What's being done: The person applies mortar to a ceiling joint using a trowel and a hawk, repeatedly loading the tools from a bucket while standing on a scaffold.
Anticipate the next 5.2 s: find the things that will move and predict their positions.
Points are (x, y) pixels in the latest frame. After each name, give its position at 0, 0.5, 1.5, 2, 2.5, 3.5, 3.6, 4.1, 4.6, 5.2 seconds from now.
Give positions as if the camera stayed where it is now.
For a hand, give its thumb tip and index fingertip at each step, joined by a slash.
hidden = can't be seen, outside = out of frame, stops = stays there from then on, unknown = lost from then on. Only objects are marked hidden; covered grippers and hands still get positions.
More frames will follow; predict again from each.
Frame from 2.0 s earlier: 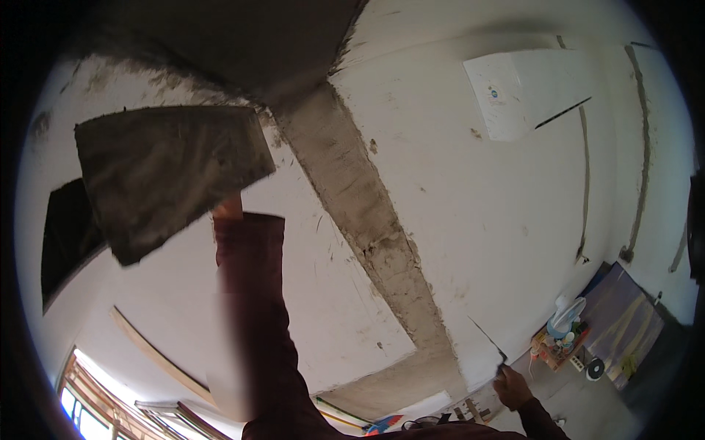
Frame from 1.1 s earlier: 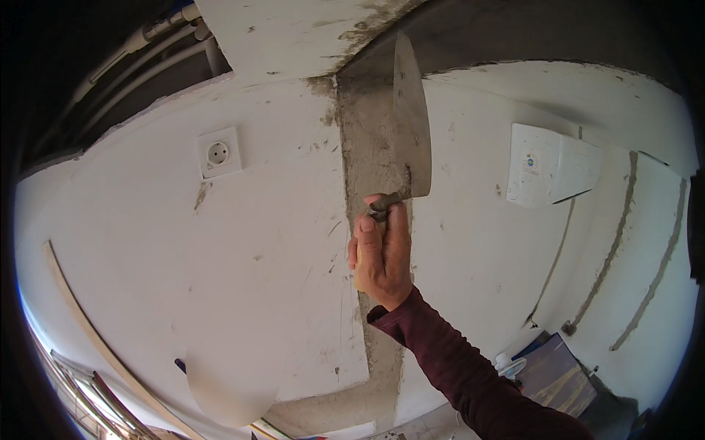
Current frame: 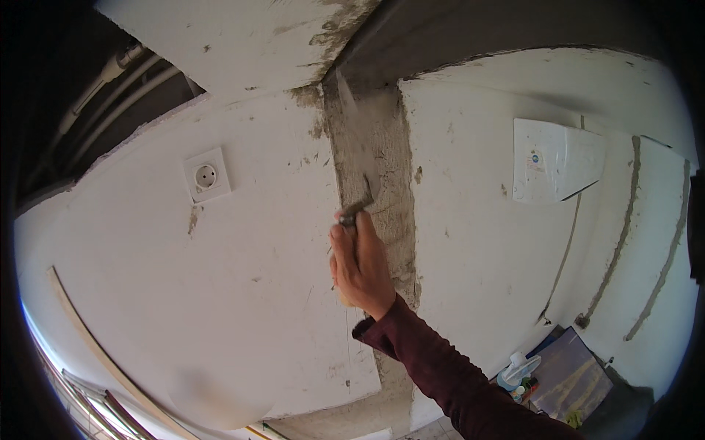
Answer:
rectangular mortar hawk: hidden hidden hidden hidden hidden (344, 421) (340, 420) (339, 439) outside outside
pointed trowel with wooden handle: (358, 154) (394, 134) (363, 125) (342, 212) (372, 190) (427, 426) (431, 426) outside outside outside
right hand: (338, 230)/(340, 228) (354, 215)/(355, 211) (327, 189)/(328, 186) (336, 270)/(342, 273) (359, 260)/(371, 261) outside/(461, 438) outside/(465, 437) outside outside outside

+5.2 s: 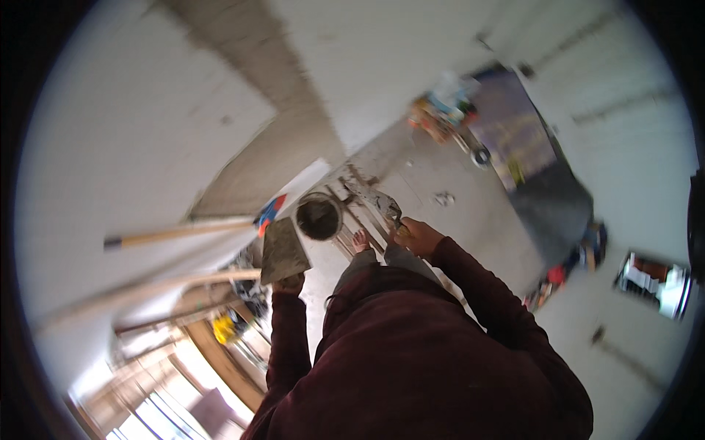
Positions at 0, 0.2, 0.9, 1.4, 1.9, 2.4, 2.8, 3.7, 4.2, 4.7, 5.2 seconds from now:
rectangular mortar hawk: (283, 252) (284, 238) (428, 225) (439, 242) (415, 259) (423, 276) (442, 308) (452, 312) (454, 306) (470, 314) (465, 314)
pointed trowel with wooden handle: (383, 205) (445, 218) (438, 323) (457, 306) (457, 317) (473, 340) (474, 349) (452, 334) (450, 325) (448, 327) (458, 339)
left hand: (271, 255)/(278, 246) (273, 242)/(284, 238) (424, 210)/(429, 226) (444, 237)/(439, 244) (423, 251)/(415, 255) (430, 268)/(422, 273) (449, 299)/(441, 304) (460, 306)/(455, 309) (458, 299)/(455, 301) (463, 312)/(464, 312) (457, 317)/(462, 316)
right hand: (398, 240)/(405, 235) (440, 258)/(445, 254) (416, 336)/(422, 333) (432, 310)/(437, 311) (438, 320)/(440, 319) (453, 336)/(453, 337) (455, 347)/(457, 348) (441, 328)/(440, 329) (439, 321)/(437, 326) (439, 321)/(437, 321) (447, 333)/(447, 337)

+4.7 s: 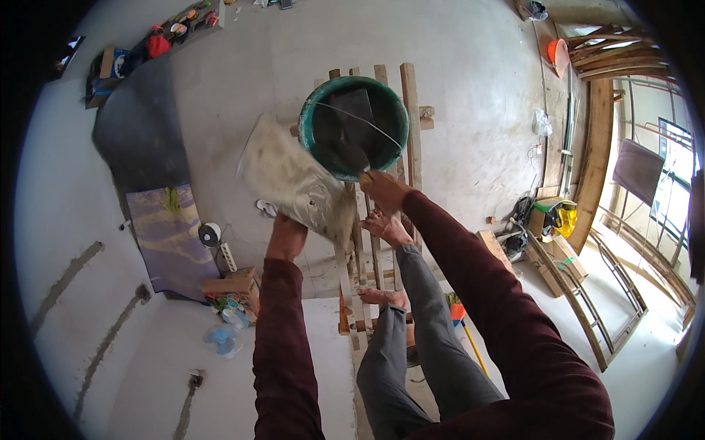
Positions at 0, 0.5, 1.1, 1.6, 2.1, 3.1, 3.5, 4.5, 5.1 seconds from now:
rectangular mortar hawk: (295, 181) (305, 167) (293, 191) (343, 222) (294, 320) (472, 415) (496, 369) (512, 317) (523, 384)
pointed trowel with wooden handle: (352, 154) (353, 184) (360, 170) (410, 220) (369, 202) (357, 418) (399, 381) (406, 341) (405, 385)
left hand: (309, 210)/(306, 194) (326, 171)/(314, 156) (320, 201)/(313, 184) (312, 196)/(317, 192) (325, 330)/(316, 317) (475, 418)/(466, 411) (488, 371)/(485, 365) (501, 322)/(501, 318) (519, 379)/(516, 385)
right hand: (366, 195)/(368, 186) (373, 255)/(378, 222) (374, 234)/(375, 220) (466, 263)/(455, 235) (414, 259)/(412, 243) (338, 420)/(335, 420) (378, 386)/(378, 384) (392, 348)/(393, 346) (379, 389)/(385, 391)

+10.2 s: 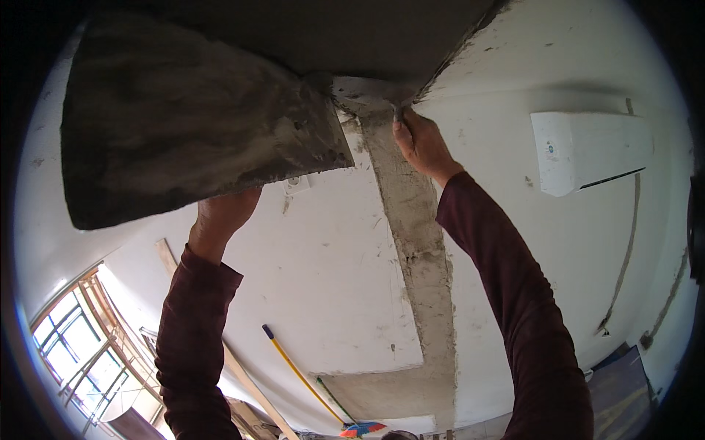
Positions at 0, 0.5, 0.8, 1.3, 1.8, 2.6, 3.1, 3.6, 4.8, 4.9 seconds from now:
rectangular mortar hawk: (198, 121) (200, 118) (239, 112) (253, 114) (262, 111) (284, 107) (290, 107) (276, 112) (267, 111) (268, 115)
pointed trowel with wooden handle: (372, 93) (386, 101) (380, 94) (392, 98) (393, 116) (402, 90) (441, 119) (351, 83) (389, 112) (400, 135)
left hand: (259, 163)/(257, 146) (258, 160)/(254, 140) (274, 163)/(270, 142) (282, 156)/(275, 134) (285, 156)/(278, 133) (299, 154)/(297, 123) (300, 149)/(297, 129) (284, 150)/(287, 135) (294, 157)/(288, 131) (292, 155)/(289, 129)
right hand: (394, 125)/(401, 127) (425, 146)/(432, 150) (418, 134)/(426, 140) (432, 147)/(441, 153) (428, 153)/(438, 156) (501, 126)/(507, 117) (499, 192)/(516, 199) (394, 138)/(403, 140) (412, 153)/(421, 156) (428, 178)/(436, 180)

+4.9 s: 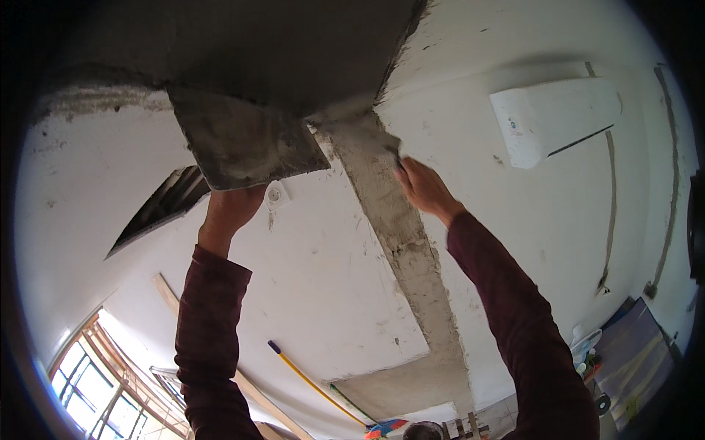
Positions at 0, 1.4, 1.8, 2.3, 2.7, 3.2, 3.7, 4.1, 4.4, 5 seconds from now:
rectangular mortar hawk: (245, 139) (236, 321) hidden hidden hidden hidden hidden hidden hidden hidden
pointed trowel with wooden handle: (367, 137) (462, 332) (420, 385) (414, 367) (424, 411) outside outside (423, 436) outside outside
left hand: (272, 171)/(265, 149) (264, 349)/(258, 331) unknown
right hand: (399, 172)/(407, 173) (485, 367)/(496, 361) (453, 403)/(458, 393) (444, 388)/(449, 384) (448, 426)/(453, 419) outside outside (443, 435)/(443, 433) (442, 435)/(443, 435) (433, 437)/(436, 435)

